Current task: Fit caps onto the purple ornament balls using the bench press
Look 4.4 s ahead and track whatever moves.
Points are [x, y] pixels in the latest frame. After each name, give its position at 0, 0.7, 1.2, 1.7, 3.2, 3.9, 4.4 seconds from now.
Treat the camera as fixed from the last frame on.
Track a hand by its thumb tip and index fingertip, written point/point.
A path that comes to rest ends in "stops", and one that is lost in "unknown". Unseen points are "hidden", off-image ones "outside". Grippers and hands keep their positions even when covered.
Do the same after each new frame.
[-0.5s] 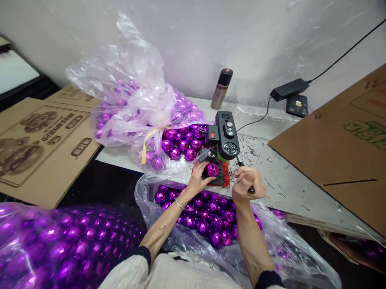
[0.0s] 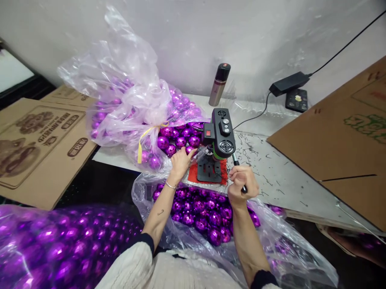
black press lever handle: [240, 178] [249, 172] [246, 174] [241, 177] stops
purple ornament ball: [190, 151] [205, 163] [210, 164] [210, 165] hidden hidden hidden
purple ornament ball: hidden hidden hidden hidden [192, 145] [192, 158] [205, 161]
left hand: [192, 149]/[185, 150] [208, 169]/[201, 158] [211, 172]/[207, 156] [214, 171]/[208, 157] [196, 153]/[191, 143] [192, 159]/[191, 152] [209, 165]/[202, 156]
right hand: [237, 172]/[229, 182] [245, 161]/[235, 174] [243, 166]/[232, 174] [237, 172]/[230, 181] stops

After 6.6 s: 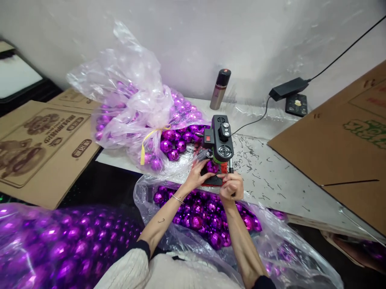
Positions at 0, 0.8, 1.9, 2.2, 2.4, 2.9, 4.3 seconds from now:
black press lever handle: [232, 183] [239, 180] [243, 178] [243, 178] [242, 178] [243, 177] [233, 184]
purple ornament ball: hidden [168, 150] [207, 164] [207, 166] [203, 162] [206, 163] [212, 168]
left hand: [214, 173]/[211, 160] [177, 156]/[172, 147] [210, 170]/[205, 157] [211, 172]/[207, 158] [205, 166]/[201, 156] [206, 166]/[202, 157] [214, 175]/[210, 161]
right hand: [232, 185]/[223, 187] [236, 175]/[227, 185] [239, 170]/[231, 181] [239, 170]/[231, 181] [238, 171]/[230, 181] [238, 171]/[230, 181] [232, 187]/[222, 187]

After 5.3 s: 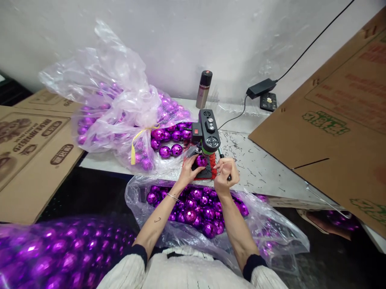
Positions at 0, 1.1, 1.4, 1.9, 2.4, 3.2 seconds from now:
left hand: [205, 167]/[200, 155] [204, 168]/[200, 156] [204, 168]/[199, 156] [204, 168]/[199, 157] [204, 169]/[200, 157] [182, 160]/[179, 151]
right hand: [226, 164]/[217, 173] [220, 175]/[212, 177] [226, 163]/[218, 172] [220, 176]/[213, 178] [220, 175]/[213, 178] [225, 162]/[218, 173]

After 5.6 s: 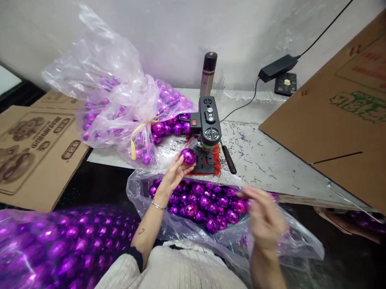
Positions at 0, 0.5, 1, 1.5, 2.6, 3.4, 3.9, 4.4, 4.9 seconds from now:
black press lever handle: [229, 160] [229, 160] [229, 160] [231, 161] [224, 169] [228, 165] [226, 165] [230, 162] [230, 163]
purple ornament ball: [188, 157] [194, 157] [200, 155] [204, 156] [205, 158] hidden hidden hidden hidden
purple ornament ball: [158, 128] [158, 128] [158, 128] [158, 128] [158, 128] [158, 128] [163, 129] [198, 157] [203, 155]
left hand: [184, 154]/[185, 150] [195, 158]/[191, 152] [204, 161]/[199, 150] [208, 163]/[203, 150] [207, 165]/[202, 151] [193, 183]/[186, 160] [169, 132]/[161, 123] [202, 163]/[195, 151] [206, 162]/[202, 149]

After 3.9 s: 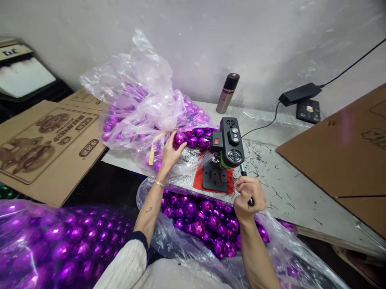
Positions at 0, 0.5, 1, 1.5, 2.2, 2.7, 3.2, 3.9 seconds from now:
purple ornament ball: [180, 140] [211, 173] [217, 170] [217, 173] [217, 173] [217, 172] hidden hidden
left hand: [186, 143]/[178, 133] [215, 179]/[208, 165] [219, 179]/[216, 164] [220, 182]/[215, 166] [220, 182]/[215, 167] [219, 182]/[215, 166] [190, 174]/[192, 165] [178, 149]/[172, 141]
right hand: [244, 183]/[235, 193] [251, 178]/[240, 188] [248, 180]/[238, 190] [243, 185]/[235, 192] [238, 194]/[229, 193] [251, 179]/[239, 189] [246, 183]/[236, 192] [244, 183]/[235, 192]

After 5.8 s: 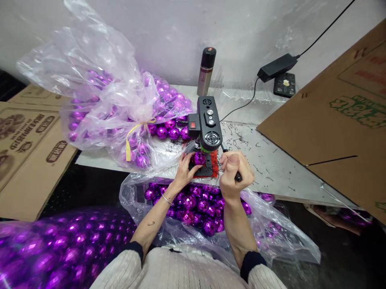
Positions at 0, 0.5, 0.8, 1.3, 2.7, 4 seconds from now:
black press lever handle: [232, 165] [232, 167] [231, 168] [223, 174] [226, 171] [226, 171]
purple ornament ball: [174, 133] [174, 133] [174, 133] [174, 133] [174, 133] [200, 160]
left hand: [200, 166]/[195, 153] [202, 167]/[198, 154] [203, 165]/[199, 152] [204, 165]/[199, 152] [180, 152]/[178, 142] [203, 167]/[198, 153]
right hand: [229, 157]/[220, 169] [227, 159]/[219, 170] [226, 161]/[219, 173] [221, 174]/[213, 179] [223, 167]/[216, 177] [220, 169]/[214, 176]

